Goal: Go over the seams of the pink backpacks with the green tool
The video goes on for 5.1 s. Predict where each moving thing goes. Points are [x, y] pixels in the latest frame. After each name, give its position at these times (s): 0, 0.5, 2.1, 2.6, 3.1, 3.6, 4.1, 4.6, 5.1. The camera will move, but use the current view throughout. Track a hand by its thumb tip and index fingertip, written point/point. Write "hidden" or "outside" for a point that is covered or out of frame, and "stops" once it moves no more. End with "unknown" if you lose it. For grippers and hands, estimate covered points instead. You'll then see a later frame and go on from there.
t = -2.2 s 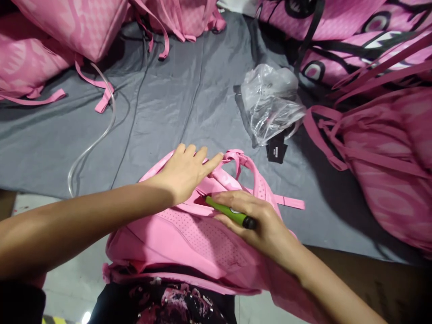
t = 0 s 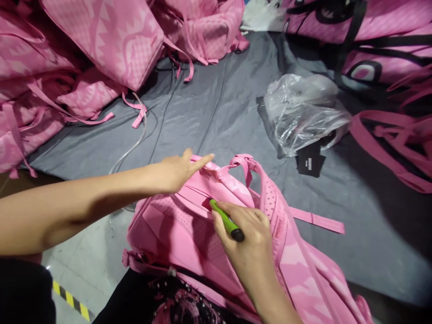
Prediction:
green pen-shaped tool: [227, 221] [198, 205] [325, 162] [321, 166] [241, 193] [194, 198] [172, 187] [191, 194] [173, 192]
pink shark-print backpack: [223, 248] [214, 235] [216, 228] [217, 229] [193, 243] [189, 245] [189, 241] [197, 246] [200, 241]
small black tag: hidden hidden hidden [312, 159] [208, 184] hidden hidden hidden hidden
left hand: [180, 176]/[211, 157] [180, 178]/[212, 157] [178, 173]/[205, 159] [177, 173]/[207, 159] [184, 178]/[193, 149] [174, 196]/[167, 164] [169, 192]/[166, 164] [171, 195]/[166, 166] [163, 192]/[166, 168]
right hand: [215, 213]/[215, 206] [190, 201]/[190, 194] [320, 163]/[322, 160] [320, 165]/[319, 166] [224, 186]/[217, 183] [185, 199]/[192, 200] [167, 190]/[174, 188] [182, 193]/[187, 190] [170, 194]/[174, 191]

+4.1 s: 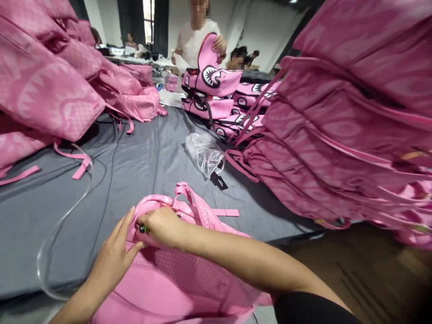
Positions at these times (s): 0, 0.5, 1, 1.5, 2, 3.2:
green pen-shaped tool: [143, 229] [161, 228] [145, 233] [170, 233] [163, 235] [156, 234]
pink shark-print backpack: [172, 274] [179, 274] [180, 268] [175, 271] stops
left hand: [139, 236]/[134, 209] [143, 238]/[136, 210] [133, 239]/[135, 212] [144, 238]/[137, 209] [143, 242]/[148, 236] [138, 243]/[122, 219]
right hand: [140, 234]/[145, 230] [153, 231]/[157, 226] [143, 236]/[146, 232] [168, 230]/[166, 231] [155, 238]/[159, 232] [157, 231]/[154, 232]

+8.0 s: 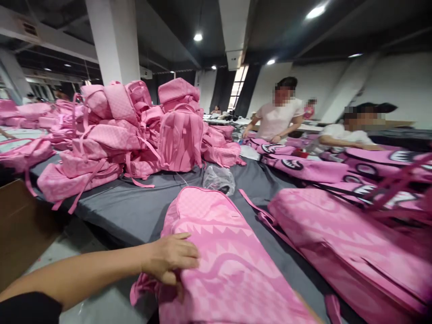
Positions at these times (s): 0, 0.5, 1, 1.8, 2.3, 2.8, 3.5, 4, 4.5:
green pen-shaped tool: hidden hidden [290, 308] [248, 309] [311, 320] [297, 295] [281, 285] [278, 278] [273, 276]
pink shark-print backpack: [219, 261] [212, 267] [205, 272] [208, 265] [219, 277] [211, 246] [209, 237] [207, 232] [207, 232]

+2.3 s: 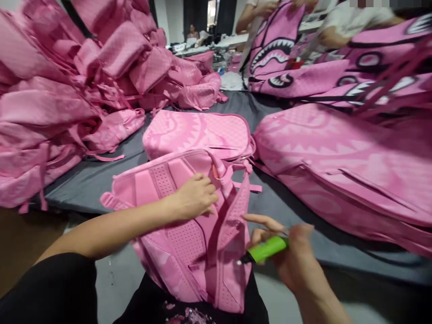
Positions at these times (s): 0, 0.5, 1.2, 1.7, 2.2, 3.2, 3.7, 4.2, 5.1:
green pen-shaped tool: [266, 249] [259, 225] [243, 221] [241, 215] [237, 214] [326, 258] [269, 232] [242, 229] [238, 196]
pink shark-print backpack: [186, 229] [173, 206] [172, 197] [170, 192] [170, 192] [208, 244] [210, 238] [211, 235] [205, 239]
left hand: [217, 214]/[210, 201] [206, 208]/[202, 207] [206, 207]/[204, 210] [206, 206]/[205, 208] [205, 204]/[204, 206] [217, 248]/[201, 241] [205, 223]/[210, 224] [214, 211]/[208, 214] [205, 200]/[224, 168]
right hand: [302, 221]/[242, 218] [239, 213]/[237, 218] [223, 210]/[222, 207] [221, 205]/[221, 206] [220, 204]/[220, 206] [278, 231]/[271, 236] [244, 222]/[243, 221] [224, 222]/[226, 204] [216, 208]/[231, 179]

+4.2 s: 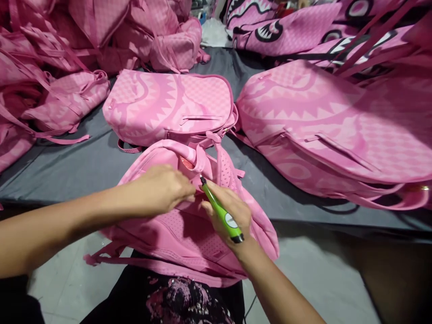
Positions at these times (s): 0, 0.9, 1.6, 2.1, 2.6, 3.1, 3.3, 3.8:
green pen-shaped tool: [222, 212] [219, 172] [205, 167] [206, 165] [211, 181] [201, 189] [200, 190] [204, 188]
pink shark-print backpack: [189, 221] [186, 221] [187, 217] [192, 214] [191, 210] [185, 210] stops
left hand: [192, 194]/[187, 197] [185, 180]/[204, 143] [187, 172]/[207, 147] [187, 168]/[207, 149] [183, 170]/[202, 149] stops
right hand: [203, 205]/[205, 187] [197, 187]/[211, 155] [198, 180]/[202, 155] [195, 178]/[202, 154] [205, 180]/[197, 180] [193, 189]/[187, 188] [194, 188]/[188, 188] [194, 188]/[185, 185]

